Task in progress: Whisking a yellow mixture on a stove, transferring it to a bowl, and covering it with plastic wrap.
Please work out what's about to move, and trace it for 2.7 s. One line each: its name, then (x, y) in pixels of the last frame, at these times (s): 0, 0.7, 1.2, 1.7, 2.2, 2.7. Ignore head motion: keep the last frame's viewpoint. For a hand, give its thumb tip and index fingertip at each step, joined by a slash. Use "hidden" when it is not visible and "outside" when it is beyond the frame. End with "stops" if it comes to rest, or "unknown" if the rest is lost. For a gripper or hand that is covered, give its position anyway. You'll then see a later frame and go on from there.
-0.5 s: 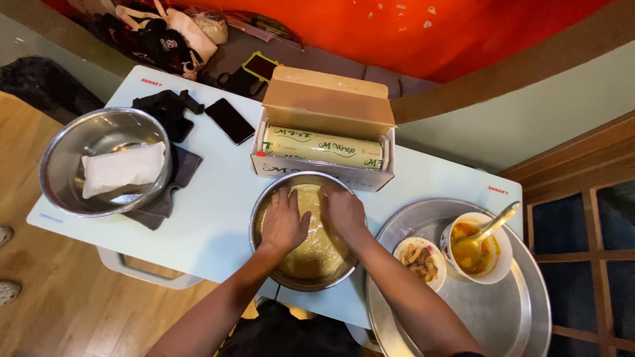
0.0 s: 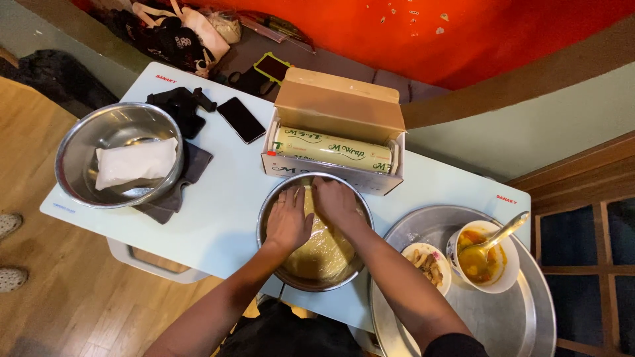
cardboard box of plastic wrap: (335, 137) (335, 137) (335, 137) (335, 137) (338, 136) (360, 163)
sheet of clear plastic wrap: (315, 233) (311, 237) (310, 245) (315, 246) stops
left hand: (311, 217)/(300, 187) (313, 211)/(307, 189) (333, 225)/(331, 204) (313, 215)/(314, 197) (248, 147)/(250, 154) (270, 139)/(287, 157)
right hand: (316, 189)/(318, 185) (323, 192)/(326, 193) (368, 236)/(372, 238) (406, 188)/(409, 197) (431, 92)/(397, 112) (412, 165)/(418, 168)

